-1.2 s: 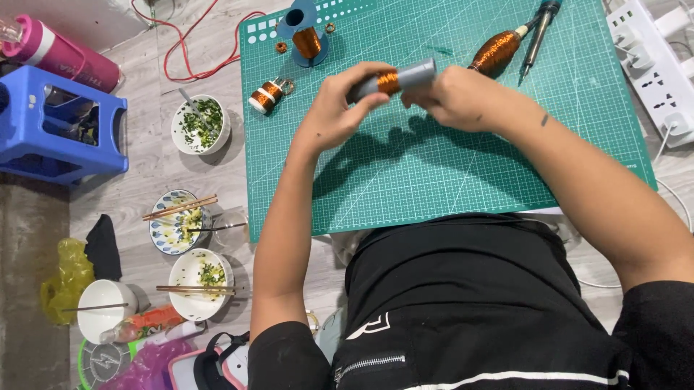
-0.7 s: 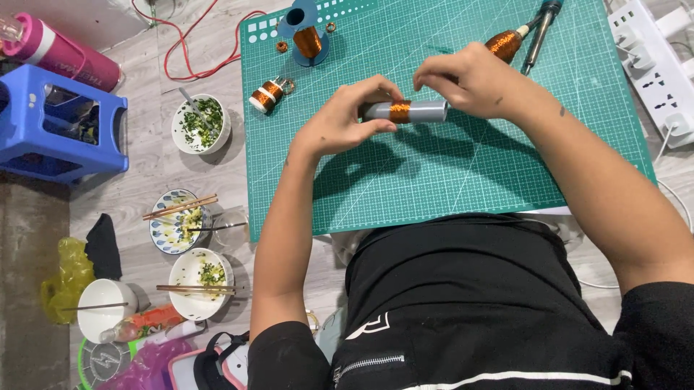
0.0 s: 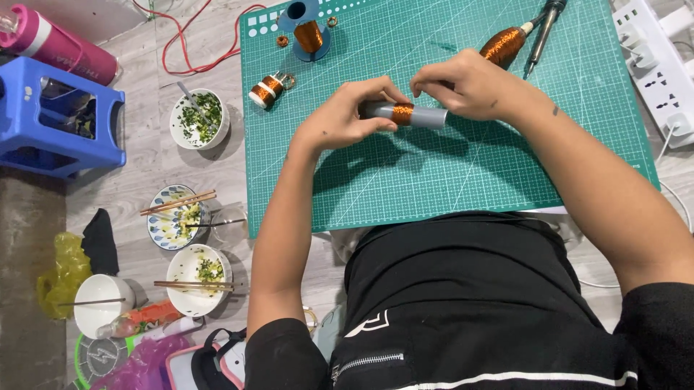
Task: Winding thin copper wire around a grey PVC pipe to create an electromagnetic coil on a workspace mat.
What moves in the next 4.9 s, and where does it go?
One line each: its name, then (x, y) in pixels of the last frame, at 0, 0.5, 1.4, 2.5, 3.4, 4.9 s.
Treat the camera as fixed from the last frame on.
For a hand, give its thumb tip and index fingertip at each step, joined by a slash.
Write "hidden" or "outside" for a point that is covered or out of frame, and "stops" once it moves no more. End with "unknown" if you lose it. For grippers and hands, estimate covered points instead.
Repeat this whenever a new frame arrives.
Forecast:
grey PVC pipe with copper coil: (403, 114) (399, 94) (400, 79) (418, 103) (417, 74) (303, 29)
tapered spindle of copper wire: (501, 48) (501, 48) (501, 48) (501, 48) (469, 62) (481, 32)
left hand: (394, 124)/(405, 104) (390, 105)/(395, 87) (396, 93)/(396, 77) (411, 114)/(418, 88) (422, 90)/(425, 60) (313, 41)/(322, 22)
right hand: (422, 90)/(415, 96) (420, 96)/(416, 100) (423, 94)/(421, 90) (430, 83)/(423, 82) (454, 43)/(439, 46) (514, 40)/(493, 20)

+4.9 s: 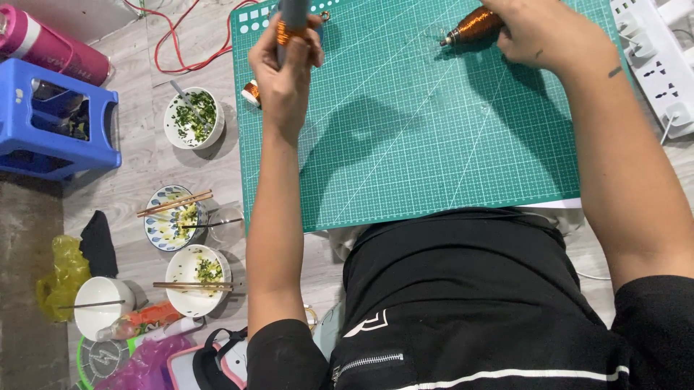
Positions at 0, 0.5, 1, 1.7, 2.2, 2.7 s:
grey PVC pipe with copper coil: (292, 24) (366, 45) (371, 43) (394, 89) stops
left hand: (303, 37)/(312, 16) (371, 64)/(369, 28) (378, 55)/(372, 34) (395, 104)/(388, 98) (392, 112)/(399, 92) (391, 110)/(390, 97)
right hand: (511, 31)/(490, 11) (391, 78)/(377, 34) (395, 83)/(388, 69) (413, 83)/(406, 81) (422, 87)/(410, 89) (414, 85)/(404, 81)

